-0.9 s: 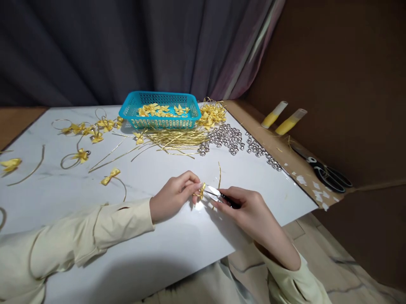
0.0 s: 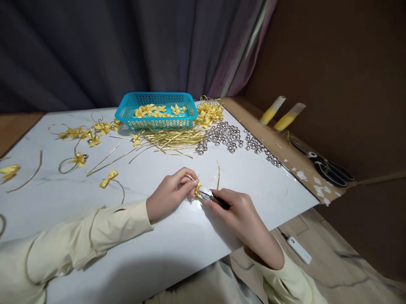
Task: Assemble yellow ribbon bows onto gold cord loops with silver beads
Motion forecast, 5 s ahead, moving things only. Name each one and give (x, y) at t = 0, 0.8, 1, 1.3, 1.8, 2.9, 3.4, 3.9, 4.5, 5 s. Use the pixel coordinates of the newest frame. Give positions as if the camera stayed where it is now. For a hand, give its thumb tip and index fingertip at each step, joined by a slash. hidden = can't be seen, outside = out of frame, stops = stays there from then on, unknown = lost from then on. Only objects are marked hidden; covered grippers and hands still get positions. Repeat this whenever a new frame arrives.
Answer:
small black thread snips: (215, 199) (205, 199) (200, 199) (198, 198) (197, 197) (195, 193) (196, 192) (196, 192) (216, 186) (223, 178)
yellow ribbon bow with gold cord loop and silver bead: (197, 191) (192, 192) (190, 191) (189, 189) (190, 185) (193, 182) (194, 182) (194, 182) (201, 182) (201, 182)
left hand: (198, 182)/(198, 185) (190, 187)/(188, 190) (187, 190)/(185, 196) (181, 195)/(185, 201) (180, 196)/(186, 202) (180, 196)/(190, 201) (180, 194)/(191, 199) (181, 194)/(192, 199) (174, 181)/(176, 185) (181, 183)/(188, 176)
right hand: (209, 201)/(207, 203) (203, 202)/(202, 204) (200, 203)/(198, 202) (197, 203)/(196, 200) (198, 203)/(196, 192) (203, 206)/(197, 186) (204, 205)/(198, 186) (203, 204)/(198, 186) (214, 190)/(214, 177) (224, 182)/(223, 179)

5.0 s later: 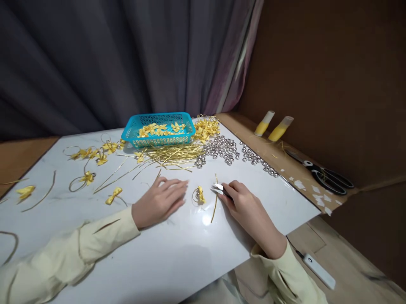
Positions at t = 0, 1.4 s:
left hand: (181, 197)/(187, 189) (195, 196)/(197, 189)
right hand: (223, 195)/(221, 191) (205, 201)/(201, 189)

